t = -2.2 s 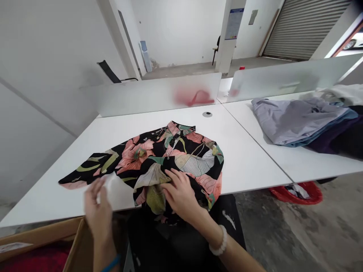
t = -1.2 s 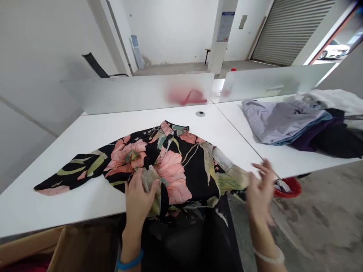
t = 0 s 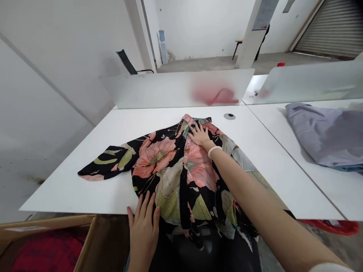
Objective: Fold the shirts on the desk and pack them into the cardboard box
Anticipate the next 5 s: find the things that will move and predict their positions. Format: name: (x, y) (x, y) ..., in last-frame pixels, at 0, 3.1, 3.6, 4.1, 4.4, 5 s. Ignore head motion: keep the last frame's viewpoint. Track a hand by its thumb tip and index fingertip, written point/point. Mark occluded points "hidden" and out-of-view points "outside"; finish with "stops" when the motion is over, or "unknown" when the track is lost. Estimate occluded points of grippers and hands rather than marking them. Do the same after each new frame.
black floral shirt: (181, 170) (192, 162) (192, 158) (198, 165) stops
right hand: (188, 133)/(190, 126) (187, 114)/(192, 108) (201, 130)/(203, 118) (311, 192)/(299, 179) (330, 251)/(325, 235) outside

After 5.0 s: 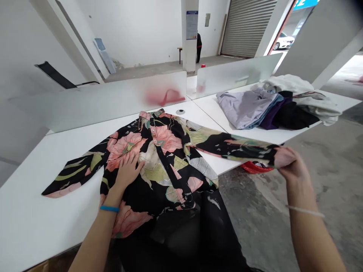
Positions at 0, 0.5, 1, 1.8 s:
left hand: (141, 163)/(137, 153) (185, 208)/(190, 204) (192, 209)/(195, 206) (176, 207)/(175, 194)
right hand: (287, 145)/(275, 151) (257, 146)/(256, 141) (212, 158)/(210, 159) (203, 184)/(204, 188)

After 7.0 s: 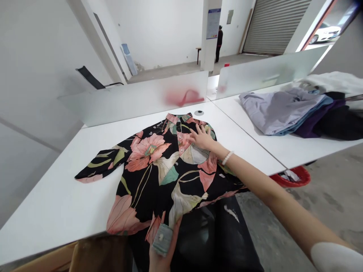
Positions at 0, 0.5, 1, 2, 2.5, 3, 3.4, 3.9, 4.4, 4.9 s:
black floral shirt: (173, 168) (177, 167) (183, 160) (181, 157) (179, 160) (174, 162) (183, 158) (185, 162) (184, 161) (185, 164)
right hand: (189, 138)/(191, 128) (185, 129)/(186, 123) (185, 122)/(186, 118) (172, 124)/(171, 123) unknown

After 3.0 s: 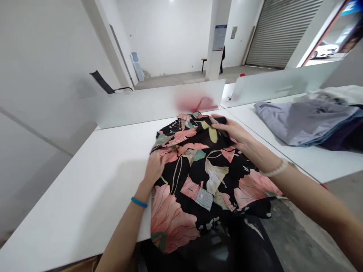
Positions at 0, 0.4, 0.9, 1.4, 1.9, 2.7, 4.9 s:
black floral shirt: (196, 170) (201, 166) (201, 169) (199, 168) (199, 172) (199, 168) (196, 162)
left hand: (166, 156)/(166, 148) (162, 161)/(166, 160) (157, 164)/(161, 165) (159, 179)/(159, 172) (160, 192)/(159, 184) (170, 166)/(171, 164) (162, 151)/(163, 153)
right hand: (206, 126)/(204, 117) (254, 172)/(252, 162) (257, 191)/(245, 193) (296, 178)/(295, 175) (295, 204)/(297, 204) (238, 152)/(231, 144) unknown

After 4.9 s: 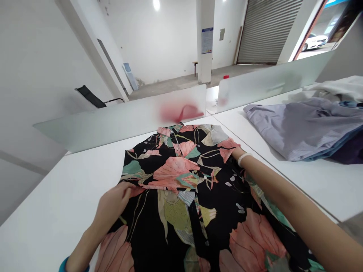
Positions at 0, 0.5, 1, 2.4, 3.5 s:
left hand: (131, 184)/(135, 184) (141, 180)/(143, 175) (148, 165)/(146, 157) outside outside/(218, 270)

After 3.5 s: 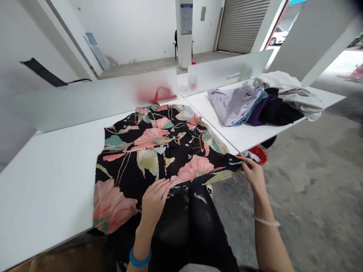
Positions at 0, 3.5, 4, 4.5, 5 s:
black floral shirt: (158, 153) (157, 142) (160, 144) (159, 144) (158, 158)
left hand: (168, 188)/(172, 181) (113, 131)/(113, 130) (152, 144)/(150, 136) (112, 156)/(107, 151) (109, 180)/(102, 173)
right hand: (242, 163)/(236, 158) (179, 114)/(181, 107) (153, 142)/(150, 136) (192, 127)/(192, 120) (195, 137)/(193, 130)

